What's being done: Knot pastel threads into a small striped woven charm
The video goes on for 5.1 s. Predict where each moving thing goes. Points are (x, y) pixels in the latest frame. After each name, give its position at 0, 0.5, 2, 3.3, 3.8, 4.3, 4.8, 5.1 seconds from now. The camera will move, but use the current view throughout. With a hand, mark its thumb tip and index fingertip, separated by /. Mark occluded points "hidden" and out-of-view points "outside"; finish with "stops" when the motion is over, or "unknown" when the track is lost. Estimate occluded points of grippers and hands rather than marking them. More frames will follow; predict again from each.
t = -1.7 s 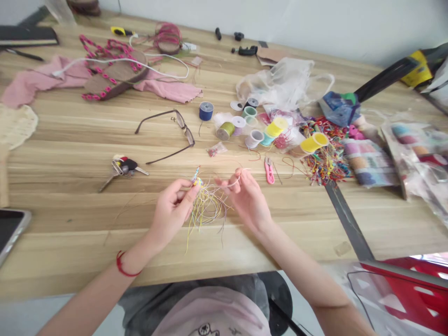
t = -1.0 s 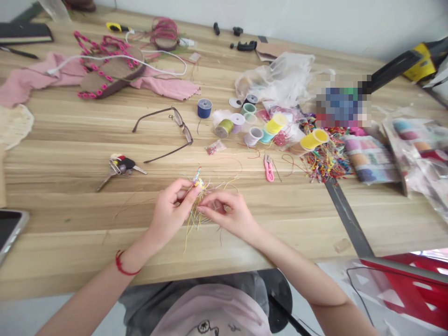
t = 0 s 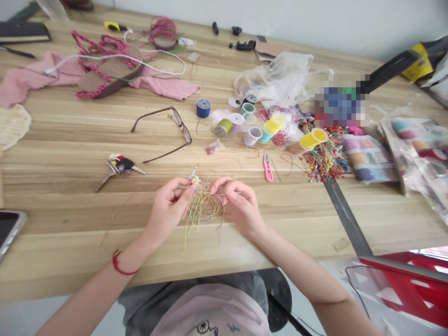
pastel woven charm with loose threads: (196, 182) (197, 183) (205, 190) (208, 192) (208, 192) (198, 184) stops
left hand: (200, 185)/(194, 191) (201, 186)/(197, 192) (204, 197)/(203, 199) (207, 199)/(204, 201) (206, 199)/(204, 201) (198, 185)/(194, 193) (198, 185)/(195, 194) (201, 188)/(197, 196)
right hand: (227, 193)/(224, 206) (216, 195)/(213, 206) (203, 204)/(204, 203) (200, 207)/(201, 209) (200, 206)/(201, 210) (198, 210)/(203, 209) (207, 198)/(209, 202) (202, 204)/(205, 199)

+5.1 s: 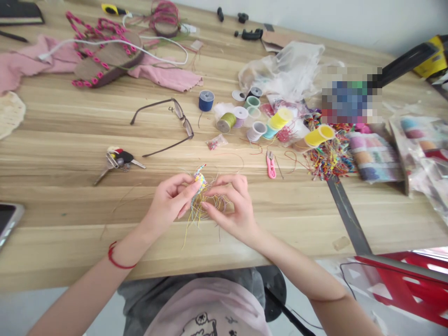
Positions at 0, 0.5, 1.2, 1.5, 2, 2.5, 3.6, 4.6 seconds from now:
left hand: (202, 184)/(197, 192) (206, 186)/(201, 195) (205, 185)/(201, 194) (205, 188)/(202, 196) (208, 191)/(203, 199) (208, 190)/(202, 198) (208, 188)/(193, 199) (208, 189)/(205, 189)
right hand: (203, 201)/(206, 196) (210, 191)/(212, 194) (208, 195)/(211, 199) (206, 198)/(209, 202) (203, 201)/(207, 206) (207, 199)/(210, 202) (241, 178)/(244, 193) (213, 195)/(211, 196)

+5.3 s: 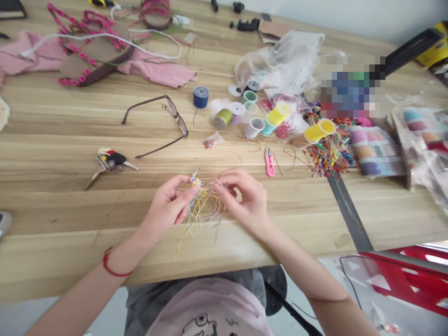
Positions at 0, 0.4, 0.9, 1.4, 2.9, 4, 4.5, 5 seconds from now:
pastel woven charm with loose threads: (196, 185) (194, 182) (196, 185) (198, 187) (203, 188) (187, 179) (193, 183) (192, 182)
left hand: (200, 186)/(197, 188) (200, 183)/(195, 186) (198, 186)/(192, 187) (201, 191)/(193, 190) (201, 196)/(201, 188) (193, 180)/(187, 183) (196, 184)/(192, 188) (193, 184)/(190, 188)
right hand: (218, 187)/(216, 188) (296, 168)/(315, 141) (199, 200)/(203, 198) (197, 205)/(200, 200) (197, 203)/(198, 205) (213, 182)/(212, 180) (214, 184)/(215, 187) (215, 192)/(211, 196)

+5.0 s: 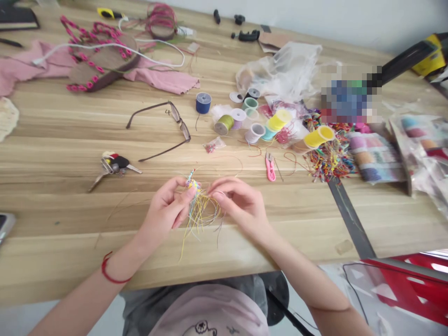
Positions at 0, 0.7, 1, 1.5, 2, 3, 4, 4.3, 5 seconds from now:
pastel woven charm with loose threads: (194, 186) (200, 191) (201, 193) (213, 201) (211, 204) (211, 205) (214, 226) (214, 226) (212, 220)
left hand: (195, 188)/(191, 192) (202, 193)/(195, 198) (204, 197)/(200, 200) (199, 208)/(203, 206) (193, 211)/(203, 212) (197, 212)/(197, 218) (215, 221)/(202, 232) (216, 221)/(201, 233) (212, 219)/(203, 226)
right hand: (216, 196)/(213, 200) (209, 202)/(206, 203) (209, 204)/(209, 192) (217, 187)/(223, 196) (216, 194)/(212, 198) (218, 202)/(215, 202) (209, 213)/(207, 216) (213, 215)/(207, 217) (222, 211)/(220, 204)

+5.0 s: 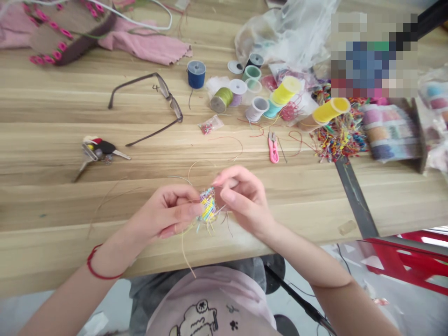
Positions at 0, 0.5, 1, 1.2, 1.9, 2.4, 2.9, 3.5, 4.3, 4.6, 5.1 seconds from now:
pastel woven charm with loose threads: (208, 207) (208, 218) (209, 226) (209, 227) (198, 193) (198, 192) (203, 196) (202, 205) (204, 203) (200, 193) (201, 190)
left hand: (208, 206)/(198, 214) (204, 214)/(194, 223) (204, 220)/(194, 230) (204, 218)/(195, 231) (194, 186)/(199, 203) (194, 185)/(195, 203) (199, 190)/(193, 209) (198, 198)/(193, 211) (199, 197)/(194, 210) (195, 188)/(190, 203) (199, 185)/(199, 194)
right hand: (219, 197)/(216, 189) (229, 245)/(241, 268) (220, 247)/(220, 264) (222, 245)/(218, 258) (213, 193)/(217, 179) (204, 181)/(221, 142) (211, 211)/(209, 208) (213, 217)/(212, 214) (219, 205)/(211, 212) (211, 207)/(202, 201) (208, 199)/(204, 197)

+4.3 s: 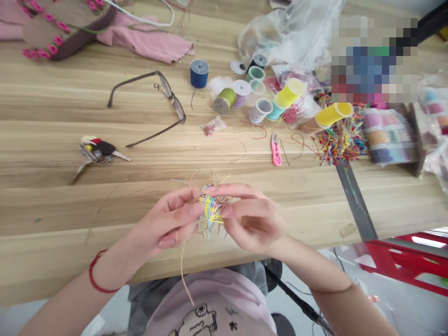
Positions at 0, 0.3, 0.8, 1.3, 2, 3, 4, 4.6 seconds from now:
pastel woven charm with loose threads: (209, 208) (205, 198) (205, 194) (197, 181) (187, 178) (203, 184) (183, 172) (195, 179)
left hand: (204, 202)/(198, 214) (200, 193)/(194, 207) (203, 189)/(202, 197) (198, 179)/(198, 184) (192, 172)/(192, 179) (200, 193)/(202, 186) (182, 172)/(185, 177) (194, 178)/(195, 181)
right hand: (224, 210)/(218, 219) (216, 212)/(209, 207) (212, 203)/(210, 202) (210, 193)/(206, 192) unknown

